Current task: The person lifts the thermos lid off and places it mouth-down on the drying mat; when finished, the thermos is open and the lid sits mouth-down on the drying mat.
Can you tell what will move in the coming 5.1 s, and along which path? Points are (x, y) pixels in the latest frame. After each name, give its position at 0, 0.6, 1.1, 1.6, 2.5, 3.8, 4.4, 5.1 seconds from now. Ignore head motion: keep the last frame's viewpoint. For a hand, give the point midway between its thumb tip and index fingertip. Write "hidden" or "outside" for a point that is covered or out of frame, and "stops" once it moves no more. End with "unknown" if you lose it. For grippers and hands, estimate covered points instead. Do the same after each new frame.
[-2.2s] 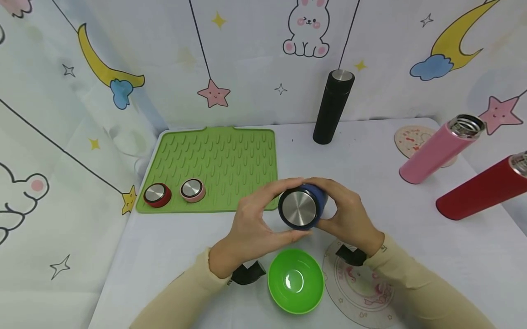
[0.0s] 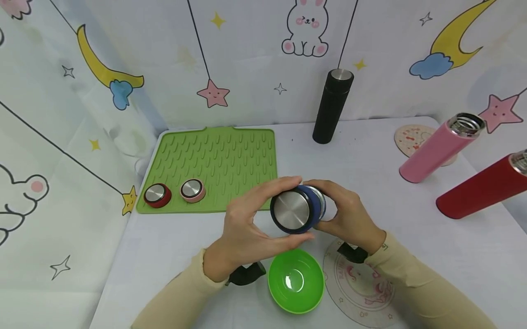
blue thermos body: (317, 203) (326, 197) (355, 191) (381, 188) (422, 183) (440, 182) stops
blue thermos lid: (294, 210) (268, 194) (245, 185) (237, 184) (232, 187) stops
left hand: (306, 210) (277, 194) (253, 182) (243, 182) (237, 184) (235, 185) (237, 187) (250, 209)
right hand: (307, 204) (326, 199) (355, 193) (381, 189) (422, 182) (440, 184) (432, 209) (362, 158)

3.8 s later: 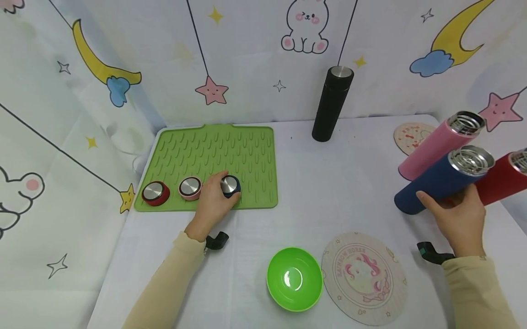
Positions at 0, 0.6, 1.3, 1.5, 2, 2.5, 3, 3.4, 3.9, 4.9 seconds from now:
black thermos body: (330, 111) (330, 111) (330, 111) (330, 111) (330, 111) (329, 111) (332, 113) (335, 127) (338, 156) hidden
black thermos lid: (340, 77) (340, 77) (340, 77) (340, 77) (340, 77) (339, 78) (342, 80) (344, 93) (352, 124) (305, 210)
left hand: (234, 183) (236, 185) (248, 207) (249, 211) (252, 215) (251, 215) (251, 215) (253, 214) (261, 203) (315, 209)
right hand: (439, 183) (431, 208) (361, 156) (352, 137) (341, 115) (332, 106) (333, 109) (335, 124) (336, 156) (308, 209)

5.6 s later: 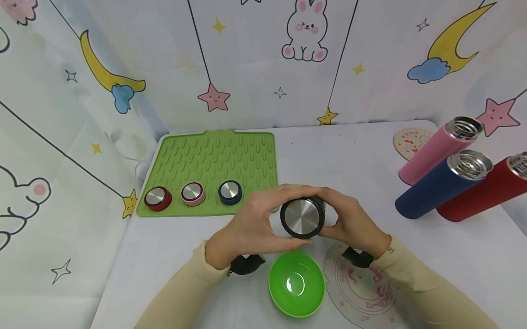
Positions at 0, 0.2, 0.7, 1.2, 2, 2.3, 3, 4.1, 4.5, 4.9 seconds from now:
black thermos body: hidden (319, 206) hidden hidden hidden hidden hidden (314, 204) (324, 199) (337, 194)
black thermos lid: (302, 217) (300, 208) (305, 219) (309, 239) (303, 220) (308, 239) (306, 222) (286, 199) (268, 191) (264, 190)
left hand: (314, 218) (312, 208) (315, 221) (319, 241) (315, 223) (319, 243) (317, 224) (297, 198) (278, 190) (273, 188)
right hand: (308, 212) (310, 207) (306, 216) (304, 225) (306, 214) (305, 220) (308, 215) (314, 205) (323, 205) (337, 200)

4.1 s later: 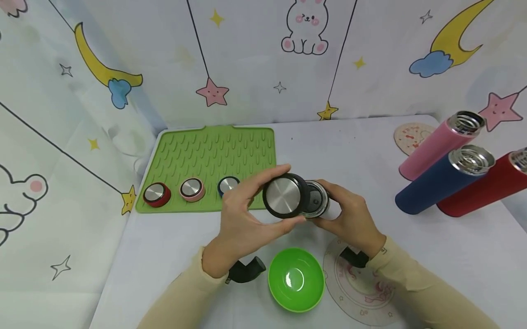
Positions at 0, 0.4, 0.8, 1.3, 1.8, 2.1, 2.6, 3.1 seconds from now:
black thermos body: (314, 200) (324, 195) (337, 190) (356, 181) (368, 176) (375, 174) (381, 173) (386, 173)
black thermos lid: (286, 196) (268, 187) (263, 186) stops
left hand: (297, 194) (277, 186) (272, 184) (271, 184) (270, 185) stops
right hand: (314, 201) (323, 201) (336, 195) (354, 186) (365, 179) (371, 178) (378, 176) (384, 176)

